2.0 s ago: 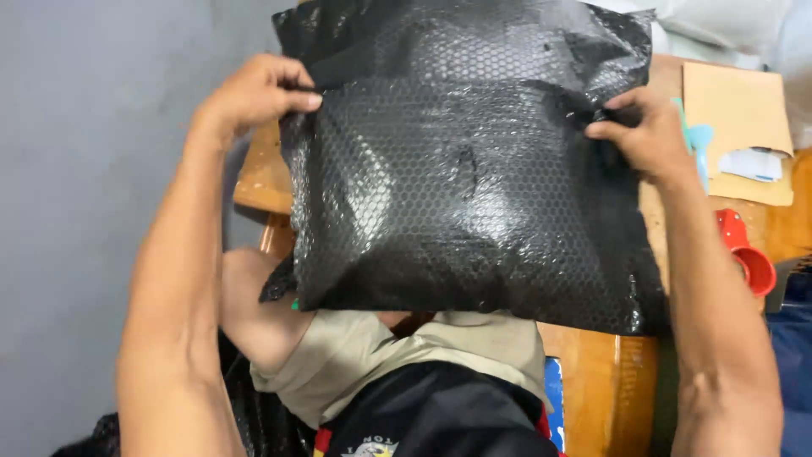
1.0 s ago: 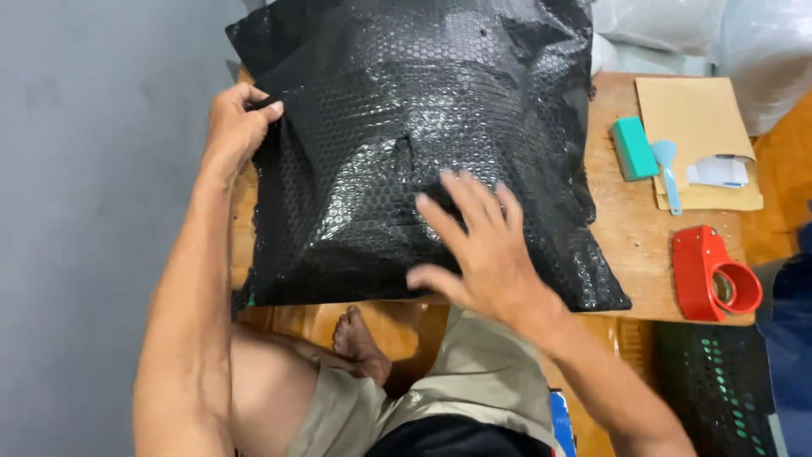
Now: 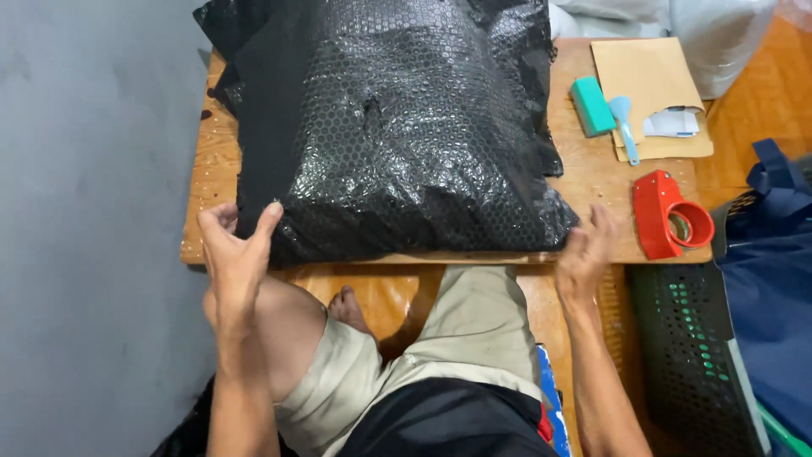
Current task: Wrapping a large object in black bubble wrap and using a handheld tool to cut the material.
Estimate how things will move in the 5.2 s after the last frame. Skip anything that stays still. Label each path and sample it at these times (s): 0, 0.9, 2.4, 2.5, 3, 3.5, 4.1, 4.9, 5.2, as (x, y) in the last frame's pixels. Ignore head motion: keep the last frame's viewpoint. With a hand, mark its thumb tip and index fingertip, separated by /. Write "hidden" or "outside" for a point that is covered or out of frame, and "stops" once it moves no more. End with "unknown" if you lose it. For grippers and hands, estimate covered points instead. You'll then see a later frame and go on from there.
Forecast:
large black bubble-wrapped package: (396, 108) (394, 139) (406, 109) (406, 110) (400, 103) (408, 119) (388, 113) (400, 122) (406, 129)
left hand: (280, 205)/(233, 207) (295, 202)/(277, 227) (291, 237)/(280, 247) (292, 239)/(279, 251) (281, 196)/(282, 189) (273, 121)/(264, 106) (286, 113)/(291, 109) (294, 62)/(294, 32) (315, 76)/(305, 65)
right hand: (577, 228)/(592, 205) (562, 200)/(574, 198) (544, 242)/(526, 242) (530, 251)/(516, 254) (543, 218)/(537, 206) (470, 56)/(470, 48) (457, 31)/(462, 44) (451, 43)/(468, 42) (492, 55)/(494, 55)

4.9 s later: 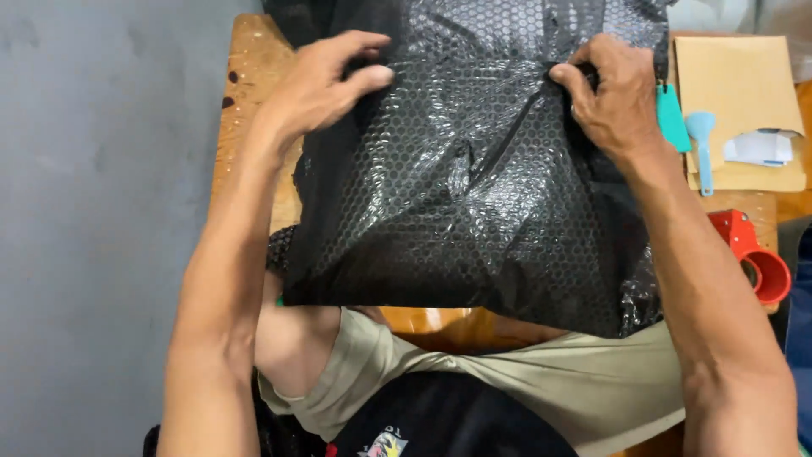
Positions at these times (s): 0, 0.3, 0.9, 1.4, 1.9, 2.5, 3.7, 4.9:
large black bubble-wrapped package: (480, 146) (480, 148) (475, 142) (485, 134) (479, 141) (471, 141) (459, 128) (442, 133)
left hand: (382, 80)/(381, 40) (396, 89)/(385, 73) (380, 83)/(371, 78) (457, 115)/(472, 75) (432, 76)/(440, 36) (406, 70)/(393, 65) (300, 140)/(286, 120) (280, 264)/(273, 264)
right hand: (557, 67)/(579, 69) (599, 82)/(601, 82) (618, 85)/(624, 42) (476, 157)/(507, 91) (535, 92)/(546, 66) (548, 82)/(568, 81) (454, 149)/(466, 86) (446, 145)/(457, 82)

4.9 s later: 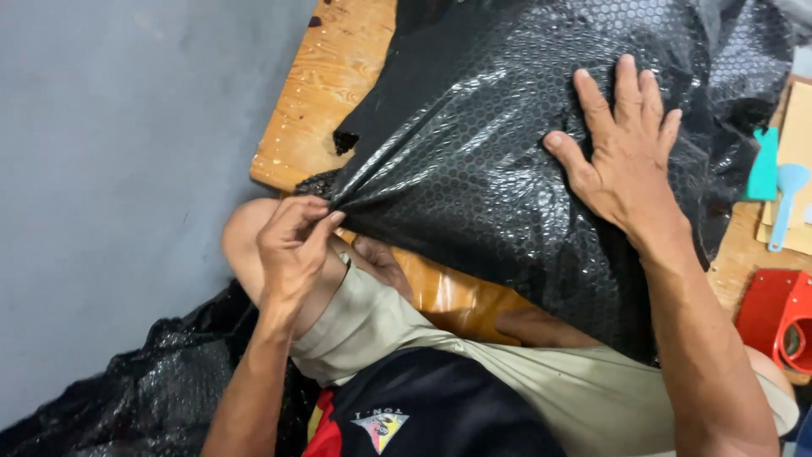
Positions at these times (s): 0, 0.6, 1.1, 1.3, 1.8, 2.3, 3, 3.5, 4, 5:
large black bubble-wrapped package: (552, 127) (553, 142) (577, 146) (587, 146) (562, 118) (531, 113) (518, 118) (521, 118) (522, 119) (548, 112)
left hand: (335, 219)/(329, 217) (333, 223)/(319, 224) (325, 227)/(316, 229) (321, 228)/(308, 227) (325, 202)/(321, 181) (315, 169)/(296, 165) (324, 200)/(322, 185) (339, 218)/(329, 213) (353, 220)/(330, 202) (367, 211)/(351, 204)
right hand: (551, 141)/(580, 76) (678, 130)/(709, 81) (718, 306)/(756, 278) (742, 310)/(773, 277) (618, 210)/(659, 158) (502, 173)/(526, 98) (508, 172)/(529, 96) (510, 171)/(535, 98) (507, 171)/(530, 97) (512, 168)/(540, 95)

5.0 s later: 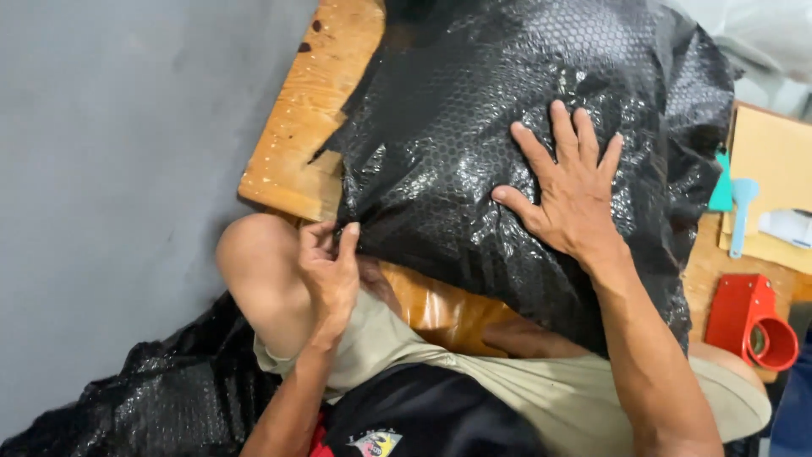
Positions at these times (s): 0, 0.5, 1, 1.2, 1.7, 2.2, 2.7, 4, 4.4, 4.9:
large black bubble-wrapped package: (527, 142) (516, 135) (516, 143) (511, 143) (514, 146) (517, 140) (535, 140) (515, 164) stops
red tape dispenser: (749, 324) (749, 324) (749, 324) (749, 324) (749, 324) (749, 324) (749, 324) (748, 314) (680, 292) (603, 277)
left hand: (351, 233)/(334, 226) (358, 228)/(319, 221) (303, 232)/(308, 226) (291, 232)/(301, 227) (323, 247)/(311, 225) (338, 232)/(329, 226) (363, 245)/(362, 225) (581, 166)/(577, 90) (617, 163)/(602, 100) (599, 205)/(589, 177)
right hand: (494, 193)/(519, 127) (499, 187)/(520, 119) (488, 188)/(511, 120) (489, 189)/(512, 120) (489, 189)/(514, 121) (485, 187)/(512, 120) (490, 190)/(516, 122) (764, 328)/(767, 350) (750, 342)/(730, 320) (639, 309)/(624, 299)

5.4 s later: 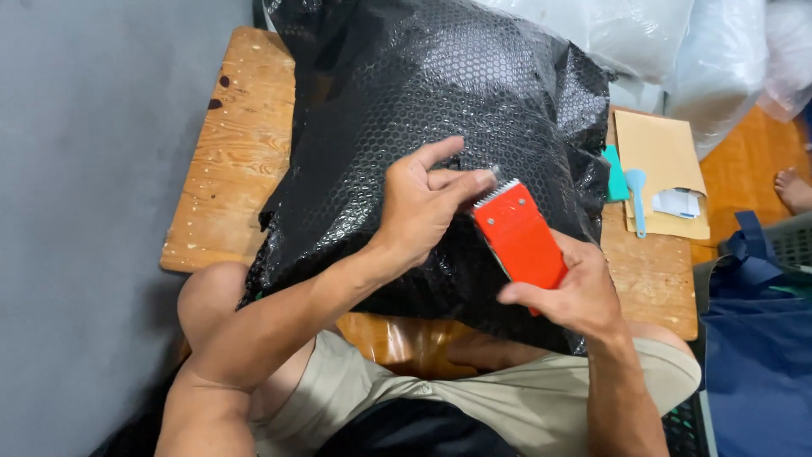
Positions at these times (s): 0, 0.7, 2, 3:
red tape dispenser: (520, 244) (509, 254) (519, 247) (679, 225)
left hand: (487, 177)/(458, 144) (468, 165)/(445, 129) (518, 220)/(524, 203) (488, 174)/(483, 132)
right hand: (496, 299)/(519, 281) (494, 301)/(520, 277) (495, 285)/(528, 263) (659, 238)/(695, 246)

